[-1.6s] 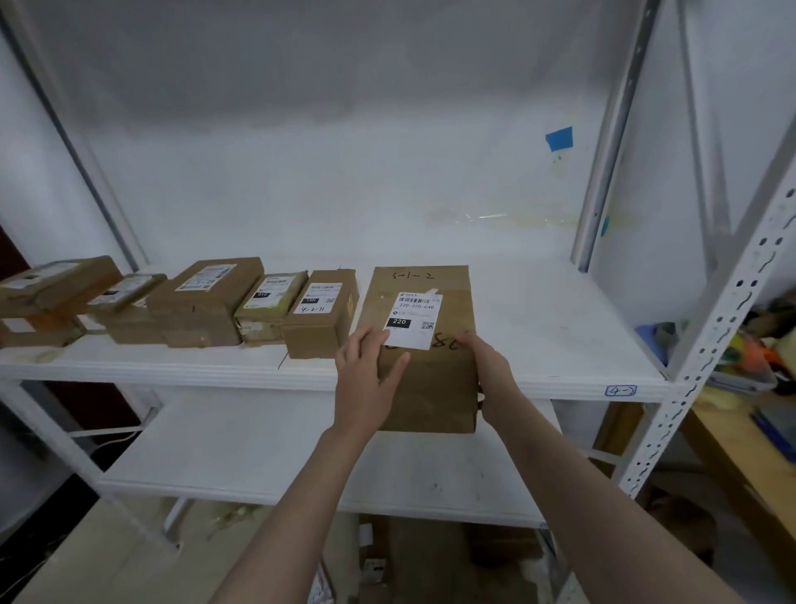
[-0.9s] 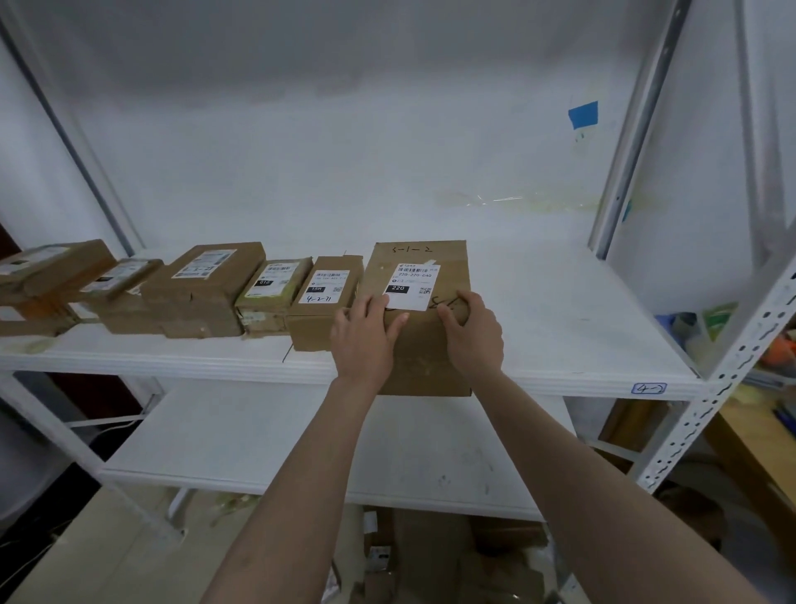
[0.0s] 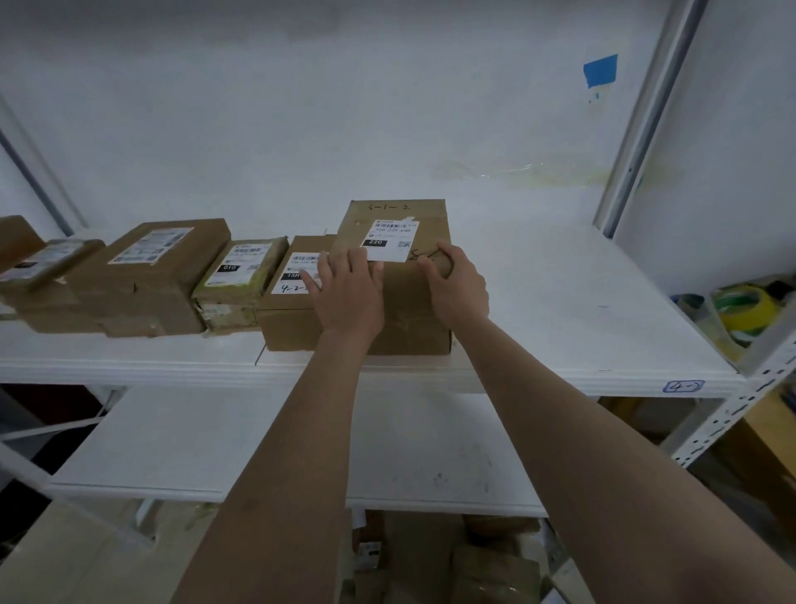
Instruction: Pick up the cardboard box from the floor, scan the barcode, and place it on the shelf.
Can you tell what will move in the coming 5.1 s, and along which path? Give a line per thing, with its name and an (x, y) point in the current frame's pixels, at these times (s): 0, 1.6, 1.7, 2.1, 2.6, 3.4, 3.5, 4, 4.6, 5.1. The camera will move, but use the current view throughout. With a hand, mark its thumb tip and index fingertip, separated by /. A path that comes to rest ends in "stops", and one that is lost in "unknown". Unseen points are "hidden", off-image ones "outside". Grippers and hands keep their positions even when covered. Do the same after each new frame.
large cardboard box with white label: (392, 268) hidden hidden hidden hidden (370, 266) stops
left hand: (374, 262)/(361, 252) outside outside outside outside outside outside outside outside outside
right hand: (424, 253)/(439, 241) outside outside outside outside outside outside unknown

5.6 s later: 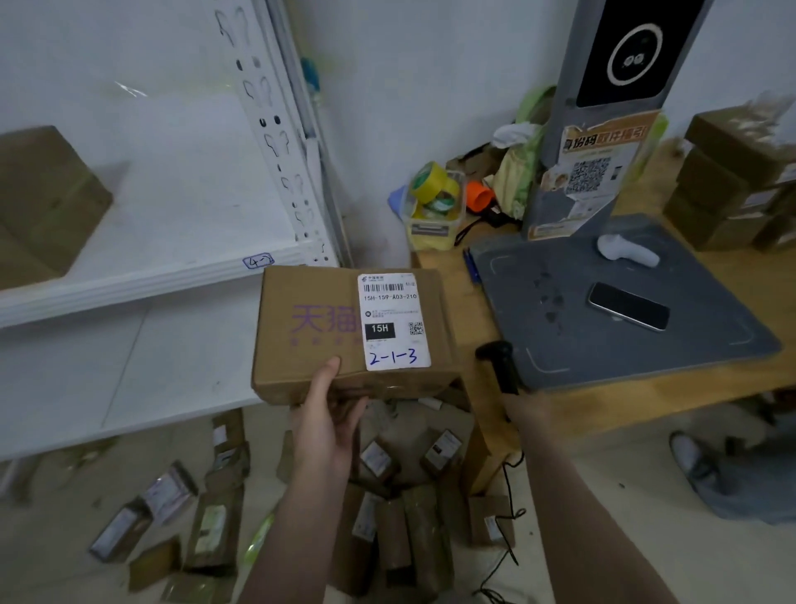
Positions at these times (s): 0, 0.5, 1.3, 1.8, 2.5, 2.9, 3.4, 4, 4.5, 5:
cardboard box with purple characters: (354, 334) (363, 340) (348, 328) (340, 338) (335, 365) (322, 372) (302, 369) (8, 292) outside outside
black handheld barcode scanner: (501, 366) (503, 365) (452, 342) (443, 351) (514, 377) (501, 366) (500, 386) (500, 386) hidden hidden
left hand: (339, 360)/(331, 364) (344, 374)/(328, 373) (372, 370)/(291, 359) (365, 383)/(288, 368) (339, 402)/(272, 404) (324, 416)/(258, 412) (306, 410)/(242, 408) (75, 344)/(24, 354) outside (4, 294)/(71, 302)
right hand: (504, 404)/(513, 399) (506, 388)/(509, 382) (425, 357)/(435, 367) (414, 365)/(422, 372) (508, 399)/(504, 392) (503, 392)/(507, 378) (459, 359)/(486, 336) (167, 274)/(187, 259) (140, 224)/(154, 228) (59, 234)/(91, 224)

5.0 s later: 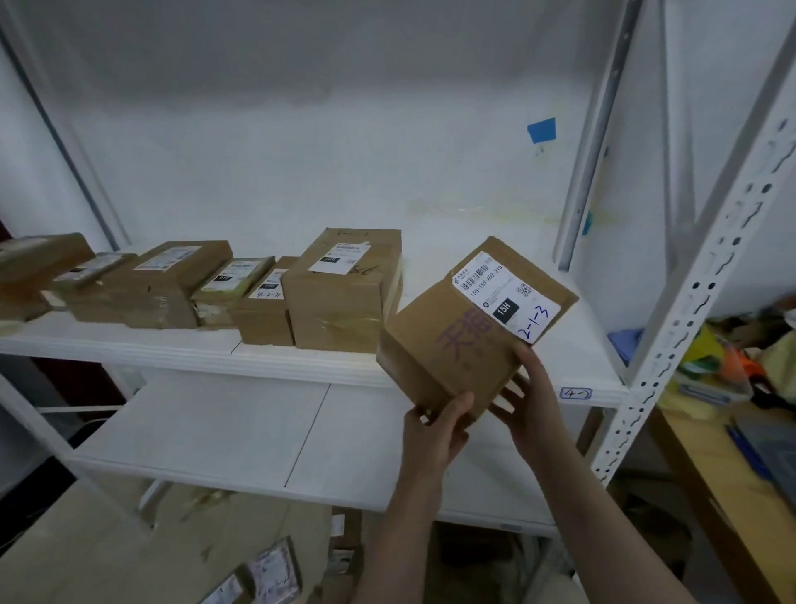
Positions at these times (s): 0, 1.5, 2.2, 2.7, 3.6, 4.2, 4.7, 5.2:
cardboard box with purple characters: (475, 330) (424, 297) stops
pink patterned box: (272, 573) (272, 573) (272, 573) (272, 573) (272, 573) (273, 575) (239, 593) (249, 519)
left hand: (478, 395)/(447, 396) (350, 473)/(354, 471) outside outside outside (273, 593)/outside outside (228, 560)/(235, 553)
right hand: (511, 346)/(505, 336) (427, 427)/(419, 430) outside outside (269, 567)/(269, 575) (285, 578)/(286, 584) (251, 586)/(258, 573) (281, 528)/(278, 522)

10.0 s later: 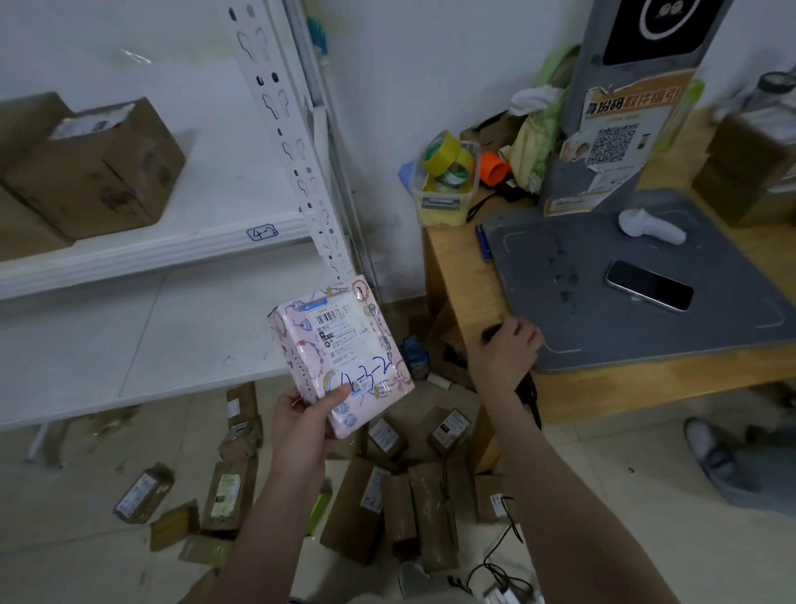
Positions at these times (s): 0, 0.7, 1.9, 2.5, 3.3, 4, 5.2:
pink patterned box: (341, 355) (207, 285) (184, 197) (196, 177) (193, 164) hidden hidden
long taped cardboard box with green print: (434, 516) (434, 516) (434, 516) (434, 516) (434, 516) (434, 516) (434, 498)
black handheld barcode scanner: (520, 376) (532, 347) stops
left hand: (349, 391)/(329, 381) (161, 312)/(169, 308) (148, 232)/(132, 218) (180, 232)/(176, 203) (196, 215)/(167, 173) (348, 439)/(343, 429) (400, 475)/(390, 483)
right hand: (480, 341)/(504, 322) (223, 292)/(240, 288) (192, 205)/(202, 198) (186, 184)/(209, 191) (210, 202)/(190, 185) (404, 439)/(396, 437) (424, 513)/(440, 486)

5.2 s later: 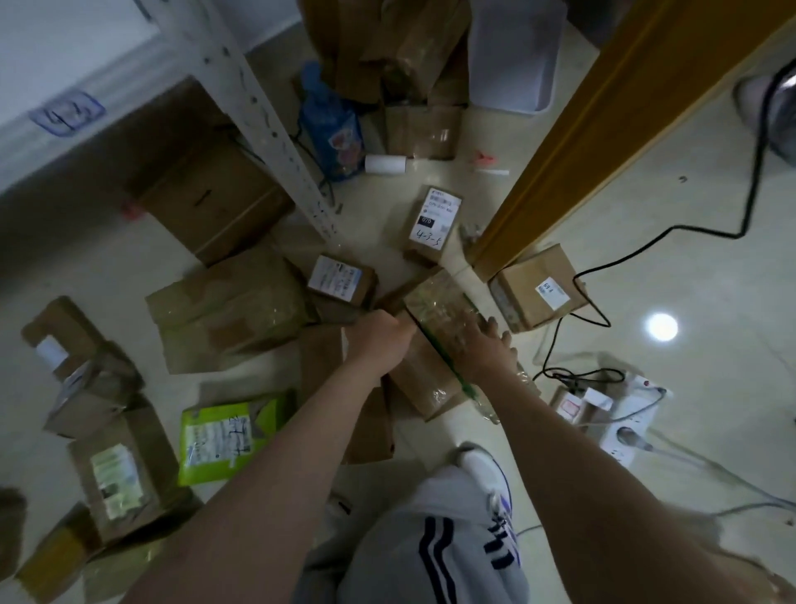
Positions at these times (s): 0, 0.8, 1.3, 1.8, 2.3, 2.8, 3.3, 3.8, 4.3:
long taped cardboard box with green print: (460, 330) (456, 291) hidden hidden hidden hidden hidden hidden hidden
left hand: (408, 322)/(398, 344) (385, 315)/(371, 331) unknown
right hand: (459, 359)/(468, 309) (414, 341)/(490, 247) unknown

